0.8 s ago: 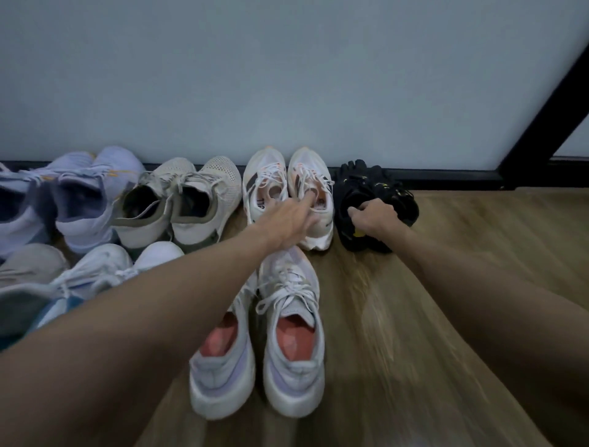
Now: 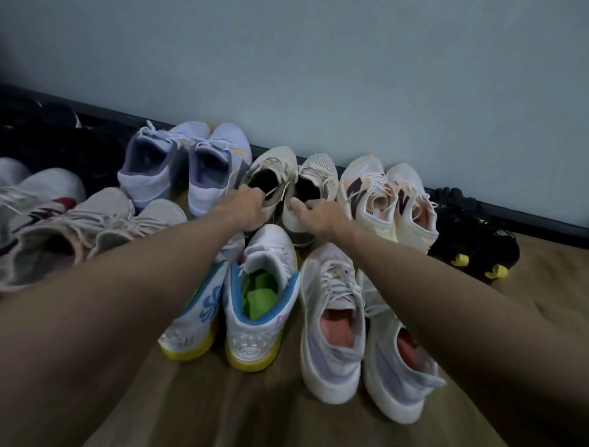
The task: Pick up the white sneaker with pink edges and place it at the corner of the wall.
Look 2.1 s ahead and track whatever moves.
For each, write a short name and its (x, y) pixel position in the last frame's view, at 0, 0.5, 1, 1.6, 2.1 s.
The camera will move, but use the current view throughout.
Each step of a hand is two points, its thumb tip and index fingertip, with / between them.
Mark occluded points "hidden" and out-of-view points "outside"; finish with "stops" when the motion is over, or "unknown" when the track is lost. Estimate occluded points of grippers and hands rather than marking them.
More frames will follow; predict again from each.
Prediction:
beige knit sneaker: (311, 192) (311, 187) (295, 191) stops
left hand: (268, 210)/(256, 203) (275, 204)/(261, 193) (145, 194)/(125, 177) (101, 229)/(96, 245) (111, 267)/(55, 265)
right hand: (292, 198)/(303, 210) (282, 208)/(300, 209) (288, 172)/(322, 167) (146, 242)/(175, 244) (210, 278)/(243, 251)

